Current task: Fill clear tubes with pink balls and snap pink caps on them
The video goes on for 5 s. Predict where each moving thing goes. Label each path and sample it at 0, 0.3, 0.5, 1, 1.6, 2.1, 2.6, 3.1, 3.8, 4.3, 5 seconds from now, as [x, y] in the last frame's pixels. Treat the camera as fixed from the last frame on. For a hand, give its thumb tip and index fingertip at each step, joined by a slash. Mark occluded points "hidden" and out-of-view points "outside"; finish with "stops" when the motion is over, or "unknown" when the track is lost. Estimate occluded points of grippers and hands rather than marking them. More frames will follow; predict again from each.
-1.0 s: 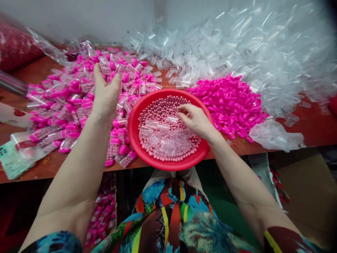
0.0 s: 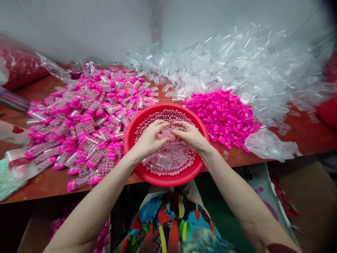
clear plastic tube: [167, 132] [163, 126] [169, 123] [180, 119] [175, 140] [171, 152] [169, 154] [166, 151] [167, 152] [170, 155] [166, 152]
pink cap: hidden hidden hidden hidden [212, 137] [198, 132] [169, 145] [165, 139] [164, 142] [172, 148] [168, 144]
left hand: [171, 138]/[174, 127] [161, 130]/[163, 132] [167, 129]/[167, 131] [185, 124]/[183, 121] [176, 139]/[181, 136] [170, 146]/[177, 147] [171, 150]/[174, 151] [170, 147]/[173, 146] [170, 149]/[171, 148] [175, 154]/[176, 155] [169, 147]/[173, 149]
right hand: [172, 132]/[172, 125] [181, 121]/[181, 116] [225, 119]/[221, 116] [211, 146]/[210, 143] [211, 138]/[209, 135] [200, 136]/[200, 132] [180, 151]/[176, 150] [173, 143]/[169, 141] [173, 148]/[165, 144] [175, 130]/[166, 131] [166, 158]/[167, 139]

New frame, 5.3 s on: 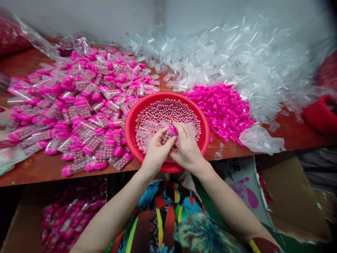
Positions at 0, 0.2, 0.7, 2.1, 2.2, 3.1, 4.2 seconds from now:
clear plastic tube: [168, 137] [166, 137] [128, 106] hidden hidden hidden hidden
pink cap: [173, 130] [172, 130] [132, 99] hidden hidden hidden hidden
clear plastic tube: hidden hidden hidden [185, 111] [183, 110] [168, 139] [167, 138]
left hand: [179, 137]/[175, 128] [176, 137]/[172, 127] [141, 104]/[136, 97] [193, 118]/[189, 113] [192, 116]/[188, 111] [165, 130]/[174, 136] [175, 135]/[174, 137]
right hand: [171, 143]/[172, 123] [171, 141]/[169, 123] [171, 125]/[169, 115] [219, 132]/[217, 130] [221, 132]/[219, 131] [180, 129]/[177, 123] [175, 128]/[172, 129]

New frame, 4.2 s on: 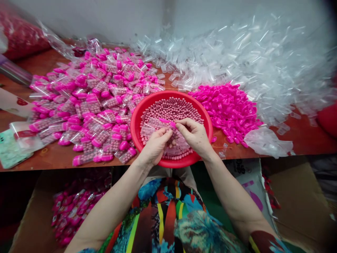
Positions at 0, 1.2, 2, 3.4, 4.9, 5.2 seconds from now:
clear plastic tube: [170, 134] [173, 141] [172, 136] hidden hidden hidden
pink cap: [170, 124] [177, 133] [175, 129] hidden hidden hidden
clear plastic tube: hidden hidden hidden hidden [189, 118] [185, 126]
left hand: [177, 131]/[176, 133] [182, 139]/[180, 144] [183, 140]/[178, 129] unknown
right hand: [178, 125]/[175, 126] [176, 111]/[163, 119] [174, 142]/[175, 124] [183, 119]/[179, 117] [205, 127]/[205, 126] [220, 122]/[219, 119]

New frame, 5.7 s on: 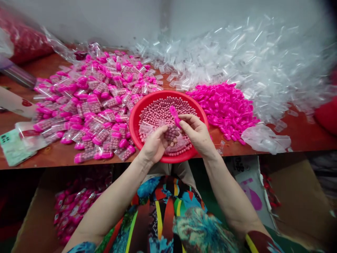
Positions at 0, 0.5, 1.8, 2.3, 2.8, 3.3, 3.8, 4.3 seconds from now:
clear plastic tube: [171, 134] [171, 132] [171, 132] [176, 137] [172, 134] [171, 133] [170, 136] [112, 98]
pink cap: [175, 117] [172, 119] [170, 121] [180, 129] [176, 126] [174, 125] [173, 129] [115, 92]
left hand: [169, 128]/[176, 129] [171, 128]/[176, 129] [175, 128]/[176, 130] [183, 135]/[184, 134] [177, 128]/[177, 131] [178, 130]/[178, 128] [176, 133]/[177, 134] [127, 95]/[122, 88]
right hand: [180, 122]/[178, 118] [179, 123]/[177, 120] [178, 125]/[173, 123] [181, 127]/[176, 127] [169, 144]/[175, 125] [172, 138]/[176, 121] [171, 135]/[172, 130] [150, 124]/[151, 121]

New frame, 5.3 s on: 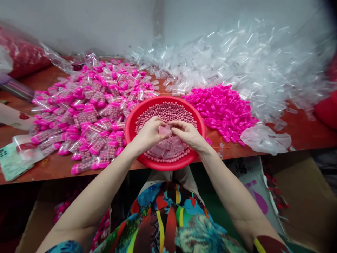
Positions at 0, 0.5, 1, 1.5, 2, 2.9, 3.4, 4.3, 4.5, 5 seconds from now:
clear plastic tube: [165, 131] [166, 114] [173, 116] [169, 126] [167, 141] [166, 142] [165, 136] [161, 139] [163, 142] [162, 140]
pink cap: hidden hidden hidden [203, 110] [165, 128] [165, 132] [165, 124] [160, 129] [164, 132] [165, 132]
left hand: [168, 134]/[169, 130] [163, 120]/[166, 122] [179, 122]/[177, 117] [174, 129]/[175, 127] [166, 133]/[173, 135] [169, 137]/[172, 139] [168, 139]/[170, 134] [165, 135]/[167, 135] [168, 136]/[169, 135] [166, 133]/[168, 134]
right hand: [170, 130]/[167, 125] [212, 124]/[209, 121] [210, 120]/[209, 117] [200, 110]/[199, 109] [173, 130]/[171, 126] [175, 137]/[167, 135] [173, 129]/[169, 126] [169, 137]/[162, 131] [169, 132]/[164, 129] [164, 144]/[166, 129]

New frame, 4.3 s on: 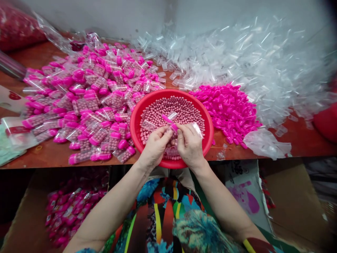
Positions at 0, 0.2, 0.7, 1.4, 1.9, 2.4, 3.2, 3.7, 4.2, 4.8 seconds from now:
clear plastic tube: [171, 135] [174, 138] [172, 136] [172, 136] [174, 139] [120, 92] hidden hidden hidden hidden
pink cap: [171, 124] [175, 128] [176, 127] [175, 129] [177, 130] [121, 84] hidden hidden hidden hidden
clear plastic tube: hidden hidden hidden hidden hidden [173, 117] [176, 109] [189, 110] [178, 125] [168, 130]
left hand: [177, 131]/[177, 131] [180, 133]/[180, 131] [177, 129]/[178, 131] [182, 136]/[178, 125] [180, 132]/[184, 136] [131, 93]/[128, 82] [176, 118]/[176, 118] [196, 116]/[192, 116] [179, 125]/[182, 121] [165, 123]/[172, 123]
right hand: [180, 133]/[173, 126] [181, 128]/[175, 125] [174, 141]/[177, 125] [174, 140]/[176, 124] [169, 142]/[175, 125] [176, 113]/[176, 115] [219, 106]/[214, 104] [214, 112]/[213, 111] [188, 115]/[190, 113] [181, 118]/[177, 115]

